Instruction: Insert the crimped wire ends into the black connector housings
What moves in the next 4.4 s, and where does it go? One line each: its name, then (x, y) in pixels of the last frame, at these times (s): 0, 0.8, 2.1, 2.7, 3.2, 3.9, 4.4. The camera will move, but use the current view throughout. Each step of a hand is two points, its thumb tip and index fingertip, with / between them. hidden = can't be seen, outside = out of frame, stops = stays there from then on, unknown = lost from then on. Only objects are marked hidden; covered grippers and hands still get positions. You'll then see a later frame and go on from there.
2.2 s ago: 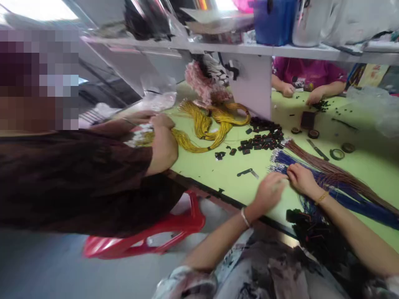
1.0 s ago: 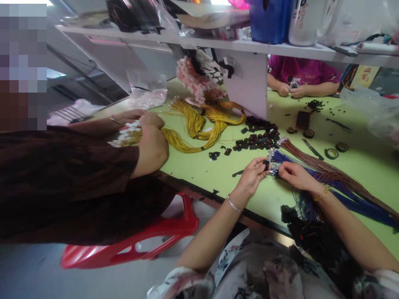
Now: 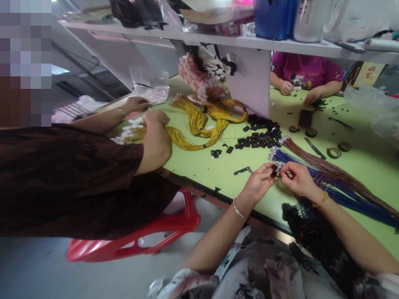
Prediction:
left hand: (273, 171)/(274, 165) (276, 174)/(273, 171) (278, 175)/(276, 171) (276, 170)/(274, 165) (277, 171)/(275, 165) (279, 172)/(276, 168) (284, 170)/(281, 166)
right hand: (283, 176)/(284, 177) (281, 178)/(282, 182) (294, 154)/(294, 155) (284, 166)/(285, 168) (285, 173)/(286, 175) (284, 176)/(285, 179) (295, 150)/(296, 151)

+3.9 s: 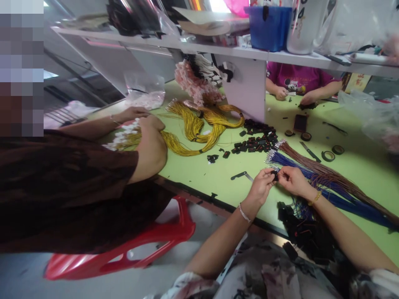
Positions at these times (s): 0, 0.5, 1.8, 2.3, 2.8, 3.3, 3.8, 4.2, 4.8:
black connector housing: (274, 175) (278, 174) (279, 175) (282, 176) (308, 224) (268, 184) stops
black connector housing: hidden hidden hidden hidden hidden hidden hidden (227, 166) (271, 171)
left hand: (276, 176)/(273, 172) (280, 174)/(277, 170) (277, 174)/(275, 169) (279, 176)/(277, 172) (304, 215)/(313, 212) (236, 157)/(239, 154) (230, 160)/(235, 161) (227, 165)/(228, 166) (272, 167)/(270, 166)
right hand: (280, 179)/(282, 183) (291, 154)/(292, 155) (285, 173)/(287, 177) (283, 176)/(284, 181) (288, 168)/(287, 170) (285, 171)/(287, 174) (283, 169)/(285, 173) (281, 169)/(283, 173) (281, 177)/(282, 179)

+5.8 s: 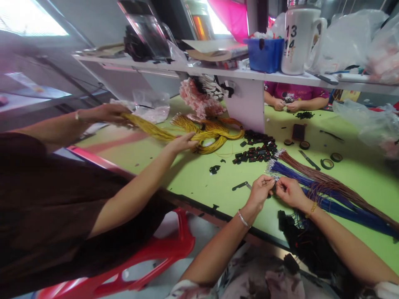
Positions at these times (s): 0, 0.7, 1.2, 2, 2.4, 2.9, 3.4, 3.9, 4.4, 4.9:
right hand: (278, 187)/(281, 192) (291, 167)/(291, 170) (279, 162)/(280, 164) (284, 185)/(286, 187) (282, 186)/(283, 190) (290, 163)/(291, 163) (292, 157)/(293, 160) (282, 174)/(283, 177) (282, 180)/(285, 183) (282, 181)/(284, 184)

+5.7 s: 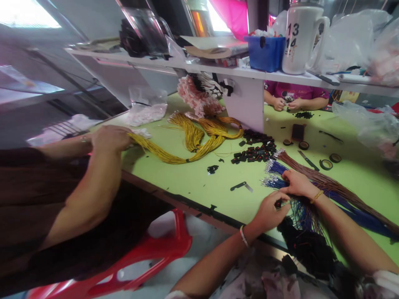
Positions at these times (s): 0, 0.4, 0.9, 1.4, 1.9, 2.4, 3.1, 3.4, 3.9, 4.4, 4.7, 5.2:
black connector housing: hidden hidden hidden (250, 161) (271, 175) (273, 178) (273, 177) (275, 179) stops
left hand: (289, 205)/(290, 201) (327, 245)/(325, 243) (251, 162)/(255, 160) (255, 164)/(254, 161) (273, 181)/(273, 172) (273, 179)/(271, 173) (274, 180)/(273, 172) (275, 182)/(274, 174) (278, 186)/(275, 176) (277, 186)/(275, 178) (278, 182)/(274, 177) (276, 178)/(274, 176)
right hand: (280, 188)/(284, 181) (282, 181)/(281, 180) (287, 181)/(287, 185) (283, 180)/(284, 182) (282, 182)/(283, 183) (282, 183)/(283, 185) (282, 183)/(283, 184) (282, 183)/(283, 185) (281, 185)/(282, 188) (285, 168)/(284, 171) (287, 164)/(288, 166) (281, 171)/(282, 175)

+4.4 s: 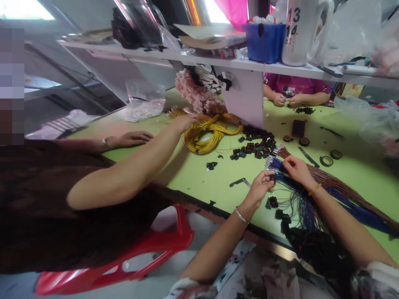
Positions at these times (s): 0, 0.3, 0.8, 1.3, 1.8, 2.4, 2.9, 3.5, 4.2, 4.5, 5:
right hand: (284, 164)/(283, 167) (286, 160)/(287, 162) (280, 168)/(280, 171) (282, 179)/(284, 183) (279, 179)/(283, 184) (283, 160)/(283, 164) (290, 150)/(290, 151) (289, 146)/(288, 148) (290, 143)/(293, 145) (286, 163)/(288, 164) (283, 177)/(287, 181)

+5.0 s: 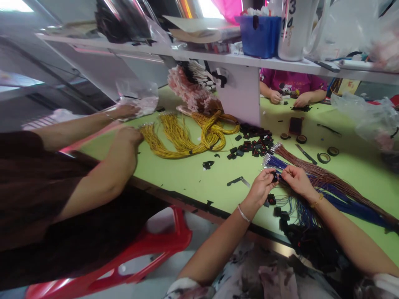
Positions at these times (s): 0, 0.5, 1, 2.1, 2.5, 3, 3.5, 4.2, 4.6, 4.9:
black connector housing: (276, 176) (276, 177) (276, 179) (269, 200) stops
black connector housing: hidden hidden hidden hidden (232, 156) (266, 173) (272, 172) (274, 173) (274, 174) (273, 177)
left hand: (275, 175)/(274, 171) (276, 176)/(274, 172) (278, 178)/(276, 175) (276, 193)/(280, 192) (231, 156)/(234, 157) (268, 177)/(268, 168) (272, 171)/(272, 166) (274, 173)/(273, 169) stops
right hand: (281, 175)/(285, 179) (284, 176)/(286, 181) (282, 179)/(285, 183) (276, 186)/(277, 188) (277, 180)/(278, 182) (279, 179)/(279, 181) (281, 176)/(283, 180) (280, 176)/(282, 182) (279, 178)/(280, 182) (277, 179)/(280, 184)

